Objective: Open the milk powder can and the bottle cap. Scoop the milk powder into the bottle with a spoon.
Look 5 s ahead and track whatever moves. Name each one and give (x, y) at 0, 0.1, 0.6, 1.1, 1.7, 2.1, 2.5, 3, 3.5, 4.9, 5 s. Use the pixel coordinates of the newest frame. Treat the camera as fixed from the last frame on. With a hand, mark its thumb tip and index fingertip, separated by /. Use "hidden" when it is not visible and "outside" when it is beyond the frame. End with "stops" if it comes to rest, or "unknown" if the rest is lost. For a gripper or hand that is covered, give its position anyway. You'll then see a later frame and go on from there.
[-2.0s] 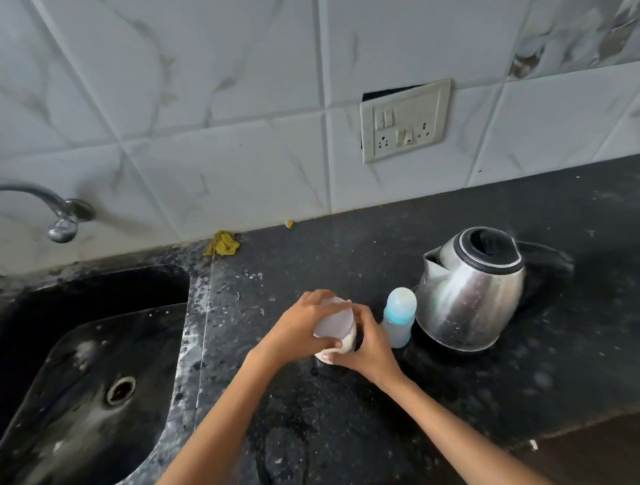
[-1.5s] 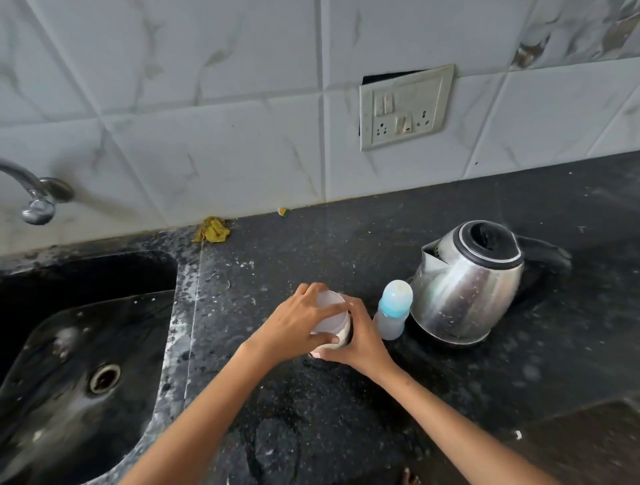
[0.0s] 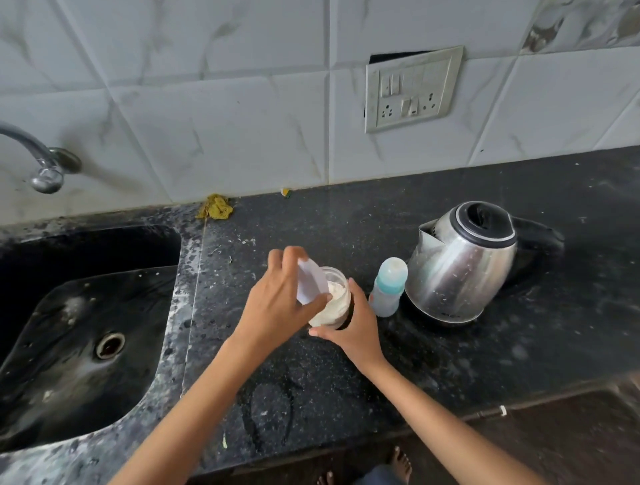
round pale lilac lid: (310, 282) (298, 307) (333, 375) stops
translucent baby bottle: (384, 301) (384, 301) (384, 301) (385, 295) (396, 309) (392, 296) (382, 291) (375, 293) stops
blue bottle cap with clear dome: (391, 276) (391, 276) (391, 276) (389, 270) (398, 259) (385, 258) (363, 270) (389, 357) (397, 364) stops
small mint green scoop: hidden (322, 294) (322, 294) (322, 294) (322, 294) (322, 294) (322, 294) (322, 294) (322, 294) (329, 300) (334, 301)
left hand: (332, 294)/(306, 257) (322, 327)/(299, 285) (341, 397)/(332, 365) (370, 311)/(376, 290) (392, 280)/(404, 236) (408, 271)/(385, 234) (383, 285)/(361, 252) (397, 379)/(395, 344) (409, 371)/(406, 337) (349, 325)/(319, 284) (351, 327)/(321, 285)
right hand: (308, 331)/(343, 281) (328, 342)/(354, 297) (380, 326)/(402, 302) (369, 295)/(389, 281) (394, 306)/(380, 285) (364, 299)/(397, 276) (352, 306)/(382, 285) (414, 343)/(418, 327) (412, 324)/(415, 315) (332, 297)/(319, 297) (339, 297)/(325, 301)

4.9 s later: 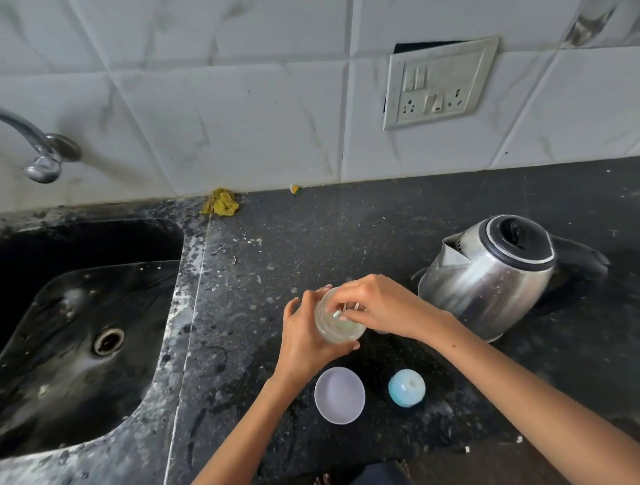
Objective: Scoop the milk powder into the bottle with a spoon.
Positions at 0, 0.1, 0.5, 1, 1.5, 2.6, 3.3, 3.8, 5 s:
translucent baby bottle: (393, 313) (393, 313) (393, 313) (393, 313) (393, 313) (393, 313) (393, 313) (396, 306) (413, 327)
small mint green scoop: (340, 314) (345, 316) (351, 318) (351, 329) (364, 318) (358, 293) (423, 296) (431, 297) (430, 313)
left hand: (360, 344)/(329, 296) (363, 346)/(331, 298) (364, 349)/(333, 298) (365, 354)/(338, 297) (364, 346)/(335, 294) (354, 337)/(329, 292) (401, 330)/(377, 290) (407, 317)/(377, 278) (426, 341)/(409, 302)
right hand: (344, 313)/(330, 312) (351, 313)/(336, 317) (368, 311)/(362, 319) (376, 326)/(368, 337) (378, 315)/(380, 309) (376, 299)/(377, 292) (447, 314)/(448, 308) (456, 313)/(457, 308) (462, 325)/(457, 325)

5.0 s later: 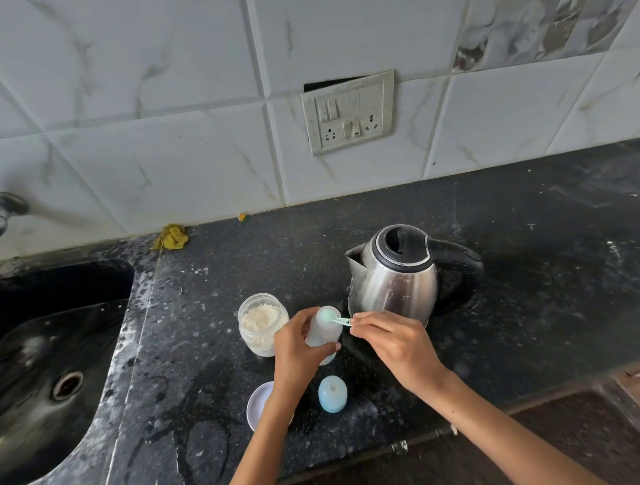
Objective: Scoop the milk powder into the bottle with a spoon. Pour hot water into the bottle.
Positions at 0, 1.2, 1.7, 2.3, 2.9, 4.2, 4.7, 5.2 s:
translucent baby bottle: (324, 334) (324, 334) (325, 335) (320, 329) (320, 329) (342, 330) (345, 301) (354, 294)
small mint green scoop: (338, 320) (335, 320) (339, 311) (298, 299) (261, 317) (271, 317) stops
steel kettle with black handle: (394, 280) (394, 280) (394, 280) (394, 280) (394, 280) (394, 280) (402, 286) (435, 285)
left hand: (340, 346)/(324, 312) (340, 347)/(322, 316) (342, 344)/(321, 316) (283, 344)/(276, 330) (254, 356)/(248, 342) (353, 332)/(326, 321) (357, 312)/(324, 293) (365, 311)/(341, 287)
right hand: (359, 327)/(354, 327) (356, 333)/(350, 327) (356, 316)/(352, 312) (316, 306)/(315, 303) (263, 308)/(266, 305) (440, 272)/(432, 239) (438, 271)/(434, 237) (463, 265)/(449, 230)

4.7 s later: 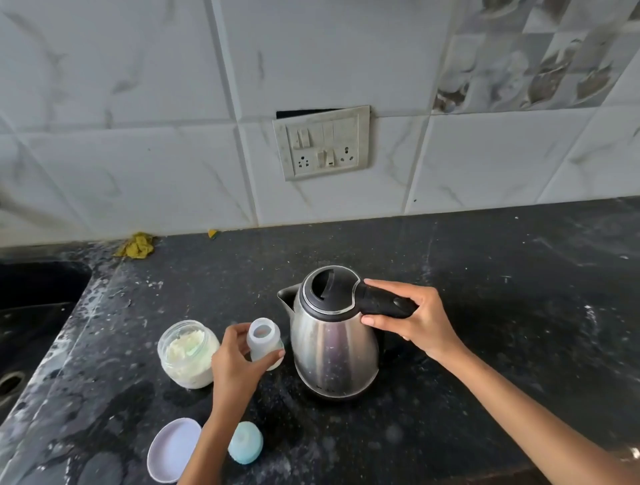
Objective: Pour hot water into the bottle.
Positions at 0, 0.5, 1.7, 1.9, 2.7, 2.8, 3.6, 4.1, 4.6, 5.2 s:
translucent baby bottle: (265, 342) (275, 337) (268, 332) (269, 333) (262, 332) (262, 332) (255, 336) stops
steel kettle with black handle: (333, 333) (356, 340) (348, 335) (348, 335) (347, 336) (347, 336) (343, 338) stops
left hand: (286, 354)/(255, 328) (293, 353)/(272, 324) (290, 350)/(270, 320) (291, 350)/(271, 321) (285, 347)/(263, 317) (284, 348)/(263, 318) (276, 352)/(255, 321) stops
right hand: (368, 323)/(368, 285) (381, 324)/(374, 282) (361, 315)/(353, 274) (363, 314)/(352, 273) (358, 314)/(349, 276) (359, 315)/(349, 276) (350, 317)/(340, 278) (347, 318)/(338, 277) (344, 318)/(334, 278) (341, 319)/(332, 278)

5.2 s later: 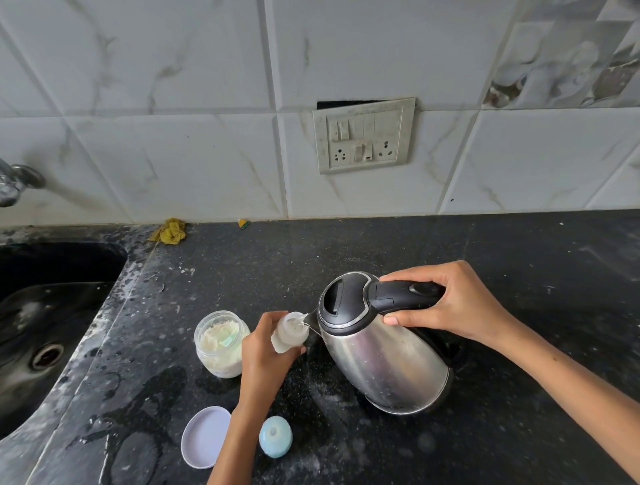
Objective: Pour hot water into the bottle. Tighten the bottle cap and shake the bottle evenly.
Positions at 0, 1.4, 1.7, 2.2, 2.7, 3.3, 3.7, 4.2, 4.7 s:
translucent baby bottle: (290, 332) (302, 332) (288, 339) (245, 392) (217, 420) (269, 418) (262, 423) stops
blue bottle cap with clear dome: (275, 437) (275, 437) (275, 437) (275, 437) (274, 434) (319, 404) (276, 407) (273, 413) (274, 404)
steel kettle with black handle: (380, 343) (376, 335) (368, 327) stops
left hand: (305, 349)/(288, 319) (320, 348)/(300, 316) (305, 356)/(286, 325) (265, 411)/(235, 371) (236, 441)/(213, 399) (284, 446)/(273, 399) (287, 433)/(274, 402) (285, 435)/(272, 406) (286, 436)/(276, 400)
right hand: (388, 325)/(379, 281) (415, 331)/(423, 291) (408, 327)/(418, 290) (407, 370)/(415, 352) (270, 452)/(268, 401) (304, 408)/(315, 376) (259, 427)/(261, 386) (265, 445)/(251, 410) (241, 428)/(288, 379)

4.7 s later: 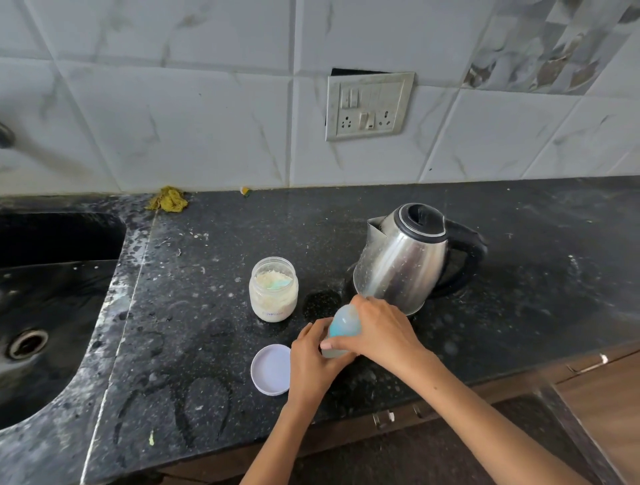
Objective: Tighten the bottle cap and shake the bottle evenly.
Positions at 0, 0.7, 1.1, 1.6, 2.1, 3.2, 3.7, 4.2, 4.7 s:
translucent baby bottle: (333, 346) (335, 346) (336, 347) (336, 348) (336, 347) (335, 348) (335, 348) (355, 332) (360, 322)
blue bottle cap with clear dome: (345, 323) (347, 326) (348, 325) (348, 323) (348, 325) (346, 325) (347, 323) (348, 282) (349, 266)
left hand: (357, 348)/(342, 323) (360, 348)/(346, 320) (358, 349)/(346, 322) (356, 350)/(348, 322) (359, 351)/(340, 323) (358, 352)/(344, 328) (359, 351)/(346, 329) (366, 314)/(361, 303) (365, 281)/(360, 268)
right hand: (324, 343)/(350, 304) (337, 350)/(339, 308) (331, 347)/(339, 311) (326, 345)/(344, 306) (344, 351)/(335, 310) (333, 350)/(342, 303) (322, 342)/(344, 311) (336, 337)/(351, 304) (343, 314)/(343, 291)

